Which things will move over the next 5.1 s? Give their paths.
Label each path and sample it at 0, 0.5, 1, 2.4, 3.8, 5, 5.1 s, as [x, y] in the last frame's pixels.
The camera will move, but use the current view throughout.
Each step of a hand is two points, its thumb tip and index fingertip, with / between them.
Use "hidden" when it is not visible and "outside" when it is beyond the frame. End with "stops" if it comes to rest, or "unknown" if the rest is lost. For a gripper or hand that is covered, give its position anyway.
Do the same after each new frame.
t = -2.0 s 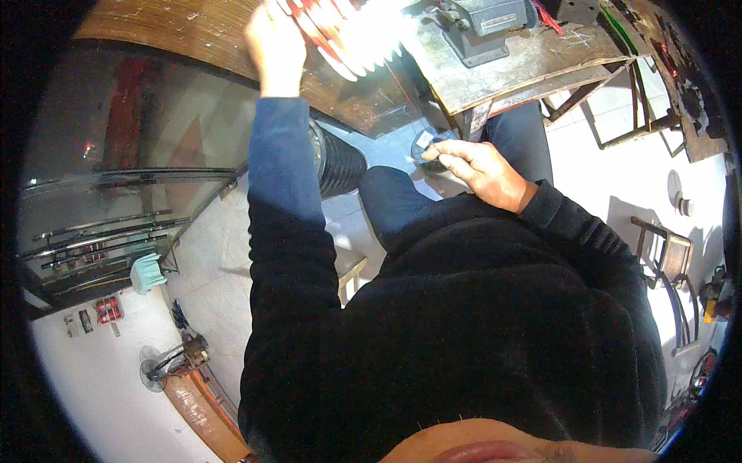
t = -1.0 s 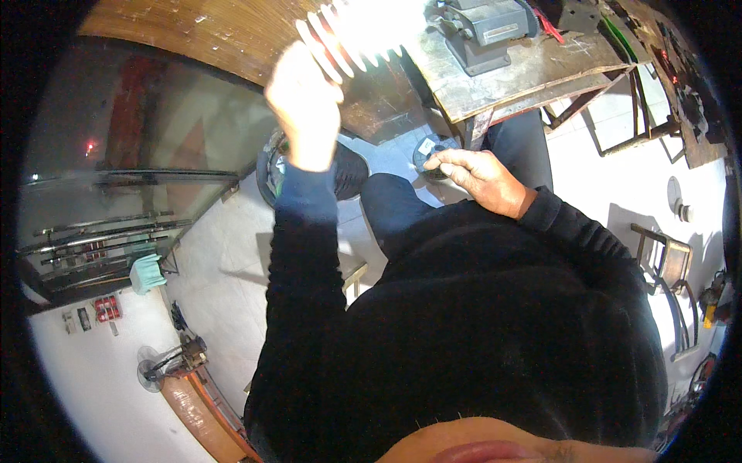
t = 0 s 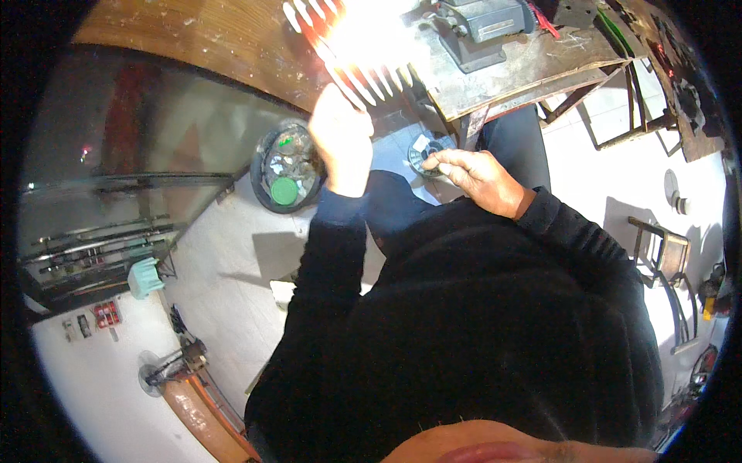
white ribbed coil winding form with copper windings: [350, 49] [346, 36] [343, 34] [351, 41] [346, 37] stops
thin copper wire: [407, 130] [408, 120] [404, 111] [406, 130] [404, 115] [403, 110] [408, 122]
left hand: [340, 89]/[352, 92] [331, 62]/[338, 68] [318, 33]/[327, 29] [311, 73]/[328, 83] [299, 16]/[308, 18] [313, 28]/[321, 29] [338, 69]/[347, 71]

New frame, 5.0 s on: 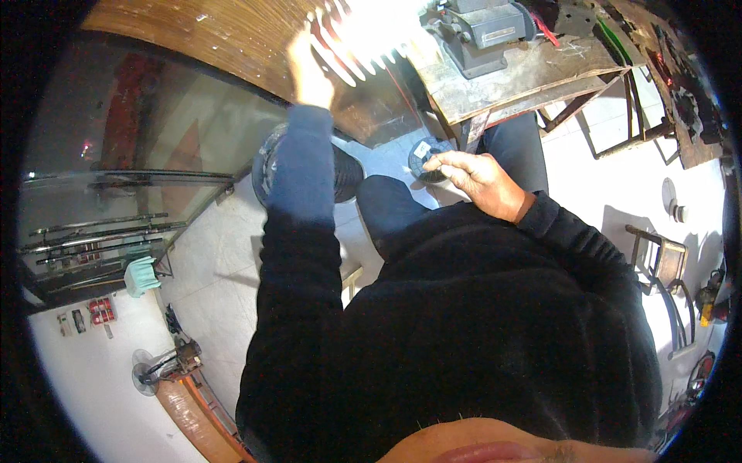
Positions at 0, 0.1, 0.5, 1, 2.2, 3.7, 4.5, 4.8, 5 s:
white ribbed coil winding form with copper windings: [354, 39] [352, 41] [347, 40] [338, 34] [344, 35] [358, 54] [338, 30] [354, 46] [356, 45]
thin copper wire: [407, 113] [411, 125] [408, 121] [408, 134] [408, 124] [411, 132] [409, 133] [410, 127] [408, 133]
left hand: [322, 31]/[329, 31] [344, 72]/[353, 74] [302, 16]/[314, 23] [301, 26]/[303, 24] [297, 18]/[306, 26] [345, 88]/[355, 95] [294, 32]/[308, 36] [351, 75]/[357, 77] [324, 70]/[331, 79]

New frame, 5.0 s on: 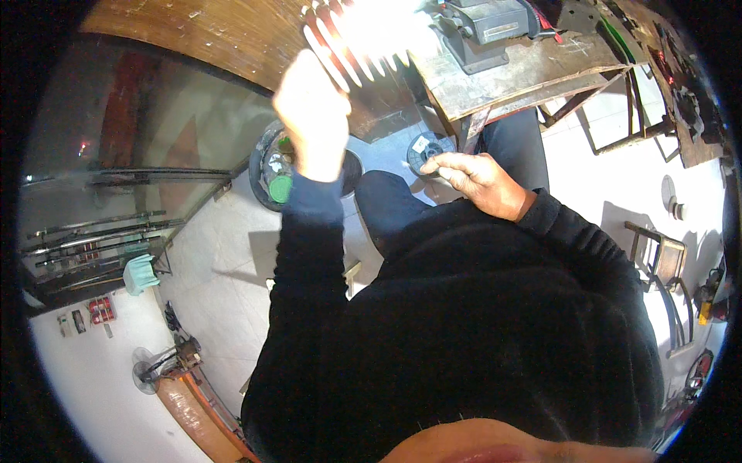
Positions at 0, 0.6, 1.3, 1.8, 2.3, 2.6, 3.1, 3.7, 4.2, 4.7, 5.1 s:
white ribbed coil winding form with copper windings: [354, 39] [350, 36] [338, 29] [342, 30] [356, 43] [353, 34] [346, 36] [351, 35] [339, 34] [343, 33] [353, 45]
thin copper wire: [407, 130] [408, 130] [408, 125] [408, 130] [409, 130] [408, 111] [407, 117] [408, 114] [407, 126] stops
left hand: [320, 65]/[328, 74] [314, 64]/[323, 70] [283, 17]/[298, 21] [301, 48]/[319, 60] [324, 81]/[338, 89] [310, 18]/[319, 22] [298, 5]/[302, 10] [298, 9]/[310, 7] [283, 12]/[292, 13] [309, 50]/[312, 53] [348, 86]/[354, 91]

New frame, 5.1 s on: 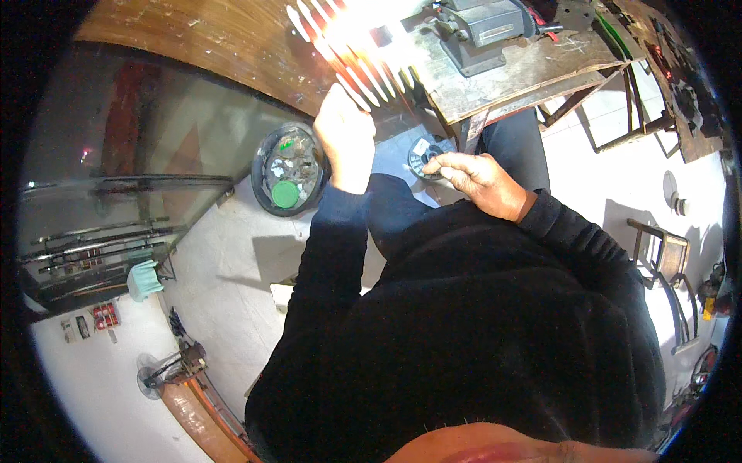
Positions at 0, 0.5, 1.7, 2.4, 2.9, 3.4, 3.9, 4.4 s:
white ribbed coil winding form with copper windings: [351, 51] [343, 38] [343, 38] [350, 53] [346, 42] [348, 41] [339, 41] [338, 37]
thin copper wire: [408, 132] [407, 120] [407, 120] [408, 132] [408, 126] [406, 115] [407, 125] [407, 132]
left hand: [347, 91]/[353, 96] [322, 47]/[332, 52] [328, 51]/[340, 54] [345, 92]/[352, 97] [330, 64]/[341, 66] [302, 21]/[313, 27] [292, 18]/[303, 22] [302, 52]/[308, 56]

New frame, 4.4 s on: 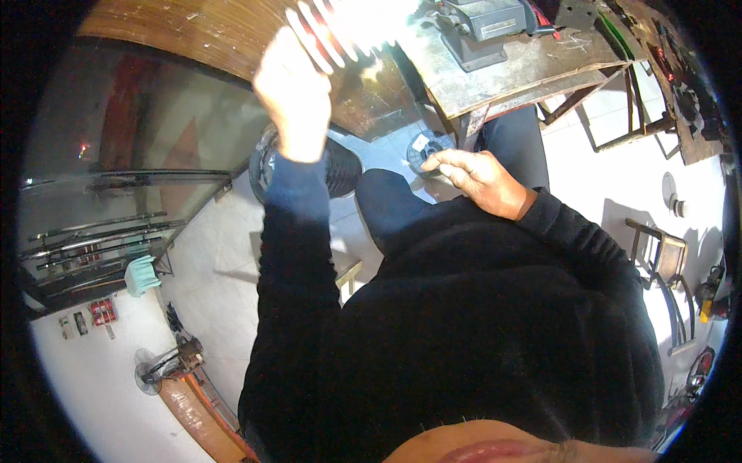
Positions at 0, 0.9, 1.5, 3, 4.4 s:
left hand: [301, 45]/[308, 49] [344, 66]/[349, 67] [344, 61]/[350, 71] [293, 40]/[310, 48] [292, 8]/[307, 9]

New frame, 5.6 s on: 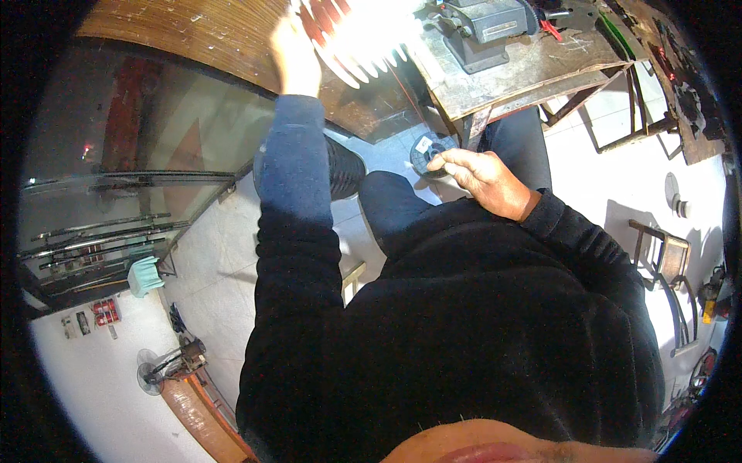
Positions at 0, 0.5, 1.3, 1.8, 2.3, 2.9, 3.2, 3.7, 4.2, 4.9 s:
white ribbed coil winding form with copper windings: [354, 38] [337, 34] [349, 38] [350, 35] [346, 36] [350, 36] [356, 45] [350, 48] [345, 35] [355, 49]
thin copper wire: [410, 115] [410, 126] [411, 121] [409, 108] [408, 119] [409, 115] [411, 131] [411, 130] [410, 120] [412, 131]
left hand: [310, 16]/[317, 17] [279, 15]/[296, 19] [341, 62]/[350, 63] [314, 29]/[328, 28] [290, 11]/[303, 11] [298, 15]/[311, 17] [333, 86]/[343, 99] [346, 87]/[355, 94] [334, 58]/[337, 57] [345, 87]/[352, 89]

